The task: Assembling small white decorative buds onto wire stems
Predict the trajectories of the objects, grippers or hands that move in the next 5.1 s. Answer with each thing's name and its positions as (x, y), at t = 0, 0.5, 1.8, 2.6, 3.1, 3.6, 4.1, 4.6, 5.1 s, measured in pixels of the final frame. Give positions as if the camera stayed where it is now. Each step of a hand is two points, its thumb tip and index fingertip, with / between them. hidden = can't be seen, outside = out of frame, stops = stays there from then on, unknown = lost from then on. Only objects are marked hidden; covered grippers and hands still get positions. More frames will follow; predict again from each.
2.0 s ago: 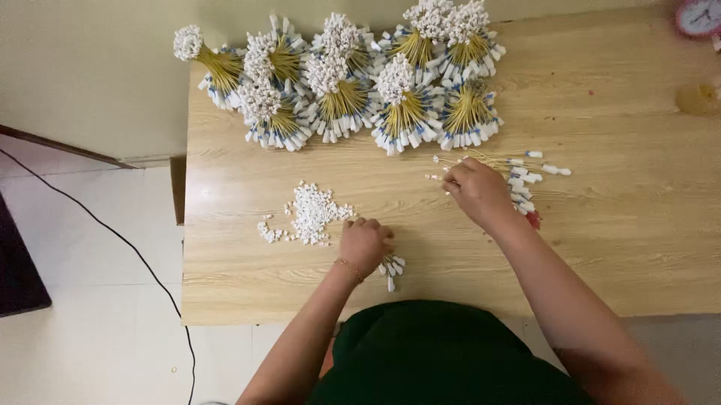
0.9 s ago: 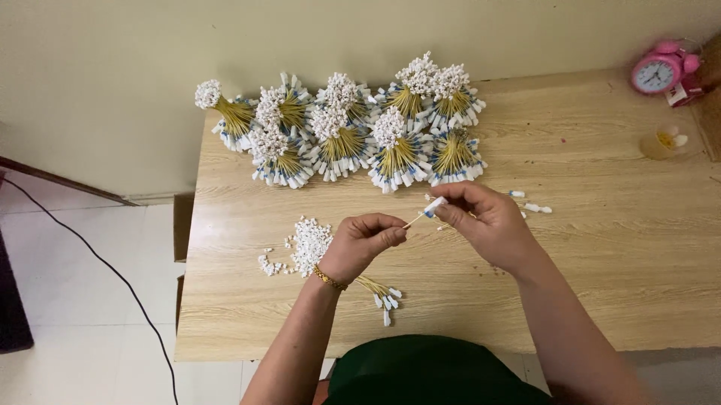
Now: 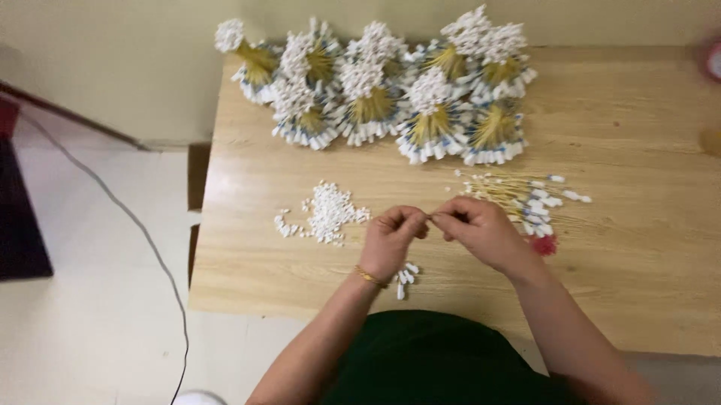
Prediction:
yellow wire stem with white and blue tip: (431, 217) (443, 214) (454, 201) (456, 207) (457, 206) (456, 209) (447, 205) (444, 195) (448, 198)
left hand: (424, 215)/(424, 217) (402, 231)/(398, 221) (423, 192)/(436, 196) (424, 196)/(436, 198) (426, 198)/(438, 200) (430, 198)/(435, 201) (421, 189)/(427, 194) (416, 190)/(420, 179) (421, 195)/(423, 184)
right hand: (435, 216)/(437, 222) (447, 220)/(449, 220) (463, 196)/(463, 204) (458, 205)/(462, 213) (461, 204)/(463, 214) (460, 205)/(466, 216) (457, 192)/(452, 194) (454, 196)/(450, 197) (449, 198)/(458, 208)

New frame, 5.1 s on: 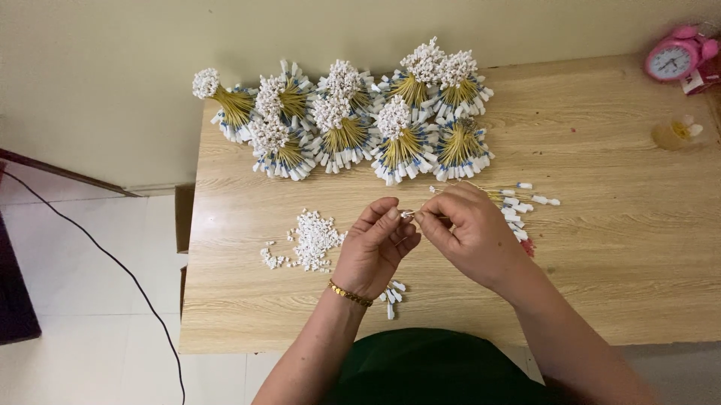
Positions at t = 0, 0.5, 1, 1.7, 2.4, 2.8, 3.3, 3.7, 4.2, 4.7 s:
yellow wire stem with white and blue tip: (417, 215) (416, 217) (445, 198) (465, 205) hidden hidden hidden hidden hidden hidden
small bunch of yellow wire stems: (389, 288) (389, 288) (389, 288) (389, 288) (374, 268) (394, 256) (396, 257) (405, 258) stops
yellow wire stem with white and blue tip: hidden hidden hidden hidden hidden hidden hidden (407, 251) (423, 224) (422, 252)
small white bud: (404, 214) (409, 216) (433, 191) hidden hidden hidden hidden hidden hidden hidden
left hand: (394, 214)/(395, 204) (400, 213)/(397, 204) (377, 250)/(380, 264) (338, 331)/(311, 366) (257, 390)/outside (323, 257)/(334, 247) (360, 253)/(356, 238) (345, 304)/(334, 297) (386, 231)/(383, 219) (411, 257)/(413, 256)
right hand: (415, 216)/(425, 224) (418, 214)/(429, 227) (446, 194)/(452, 205) (465, 200)/(470, 201) (386, 290)/(385, 267) (423, 242)/(422, 230) (431, 251)/(421, 241) (428, 247)/(422, 239) (438, 224)/(435, 223) (445, 253)/(441, 259)

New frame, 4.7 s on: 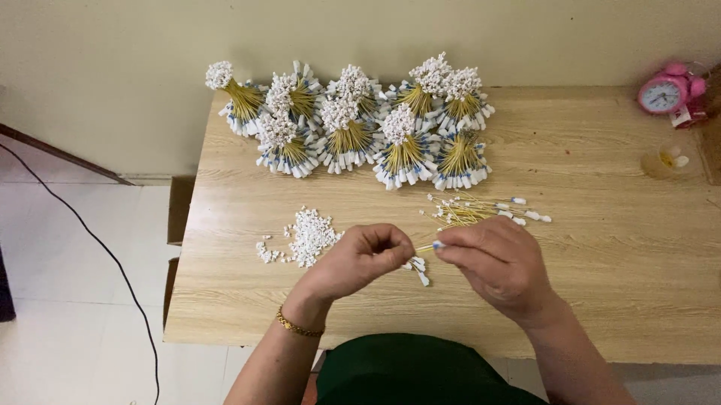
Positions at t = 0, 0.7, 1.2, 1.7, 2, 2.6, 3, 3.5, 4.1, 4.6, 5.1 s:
yellow wire stem with white and blue tip: (422, 249) (404, 260) (402, 272) (416, 252) (414, 246) (431, 224) (428, 226) (426, 228) (416, 221) (418, 222) (420, 227)
left hand: (411, 253)/(413, 253) (398, 269)/(399, 267) (399, 273)/(397, 279) (326, 272)/(324, 264) (347, 248)/(343, 244) (404, 222)/(410, 214) (405, 225)/(409, 218) (405, 226)/(409, 219) (400, 223)/(403, 220) (398, 222)/(401, 216) (404, 227)/(407, 222)
right hand: (446, 248)/(442, 254) (406, 257)/(405, 257) (405, 273)/(403, 271) (418, 253)/(419, 250) (417, 252)/(417, 246) (432, 224)/(431, 222) (428, 225)/(427, 227) (427, 226)/(427, 231) (421, 218)/(419, 225) (419, 228)/(421, 227) (421, 227)/(430, 233)

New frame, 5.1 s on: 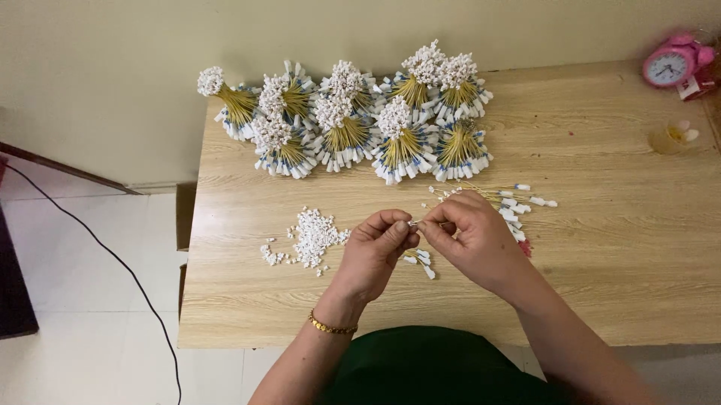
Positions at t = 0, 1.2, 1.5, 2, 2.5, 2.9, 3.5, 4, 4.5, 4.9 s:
yellow wire stem with white and blue tip: (420, 224) (466, 203) (460, 199) hidden hidden hidden hidden hidden hidden hidden
yellow wire stem with white and blue tip: hidden hidden (411, 248) (420, 221) (433, 218) (414, 236) (420, 246) (420, 250) (422, 217) (426, 218)
left hand: (405, 224)/(407, 219) (405, 247)/(401, 241) (409, 249)/(403, 244) (410, 216)/(420, 219) (385, 228)/(388, 229) (408, 241)/(407, 241) (385, 257)/(379, 250) (355, 241)/(349, 241) (395, 220)/(391, 213) (406, 225)/(405, 211)
right hand: (421, 225)/(430, 231) (465, 203)/(468, 203) (452, 205)/(456, 197) (431, 227)/(424, 214) (478, 218)/(466, 199) (415, 242)/(413, 238) (423, 249)/(423, 250) (423, 249)/(422, 250) (423, 223)/(421, 218) (422, 221)/(423, 221)

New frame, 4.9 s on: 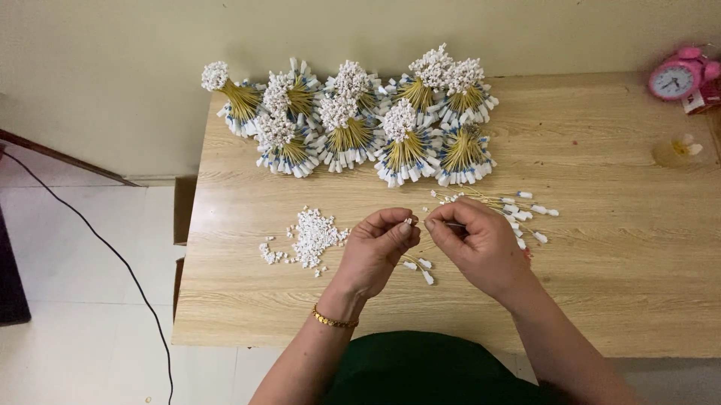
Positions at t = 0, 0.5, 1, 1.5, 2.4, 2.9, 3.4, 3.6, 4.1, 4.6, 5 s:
yellow wire stem with white and blue tip: (430, 222) (429, 224) (429, 224) (429, 227) (428, 220) (431, 224) (427, 224) (425, 224) (446, 215) (455, 212) hidden
yellow wire stem with white and blue tip: hidden hidden hidden hidden hidden hidden hidden hidden hidden (413, 243) (425, 218)
small white bud: (408, 220) (412, 224) (411, 224) (417, 227) (409, 220) (415, 223) (415, 224) (414, 226) (425, 211) hidden hidden
left hand: (409, 227)/(408, 213) (412, 232)/(411, 218) (410, 231)/(410, 218) (413, 230)/(414, 220) (403, 224)/(406, 214) (409, 229)/(412, 218) (410, 227)/(411, 218) (409, 228)/(409, 220) (409, 245)/(406, 225) (407, 251)/(405, 248) (412, 224)/(415, 224)
right hand: (427, 225)/(428, 224) (428, 223)/(432, 229) (426, 223)/(432, 229) (425, 225)/(432, 232) (425, 226)/(429, 227) (429, 224)/(440, 234) (424, 222)/(434, 234) (420, 222)/(427, 233) (436, 214)/(440, 213) (443, 217)/(446, 211) (433, 228)/(432, 208)

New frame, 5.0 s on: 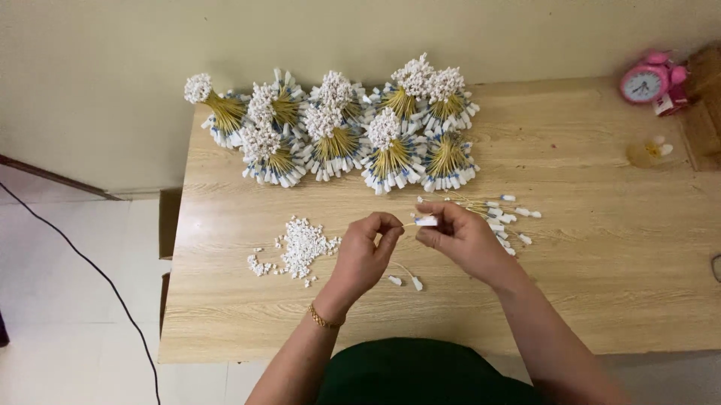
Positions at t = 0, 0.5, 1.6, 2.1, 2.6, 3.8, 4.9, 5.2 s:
yellow wire stem with white and blue tip: (410, 224) (422, 239) (395, 281) (399, 268) (396, 272) (382, 221) (388, 225) (396, 227)
left hand: (398, 231)/(401, 231) (413, 240)/(416, 239) (392, 282)/(391, 286) (351, 272)/(347, 268) (338, 254)/(333, 253) (352, 210)/(369, 204) (360, 210)/(374, 209) (358, 205)/(367, 203)
right hand: (418, 234)/(418, 214) (437, 242)/(425, 227) (397, 281)/(399, 286) (401, 268)/(401, 267) (399, 273)/(398, 270) (364, 219)/(362, 223) (380, 217)/(377, 220) (383, 224)/(384, 224)

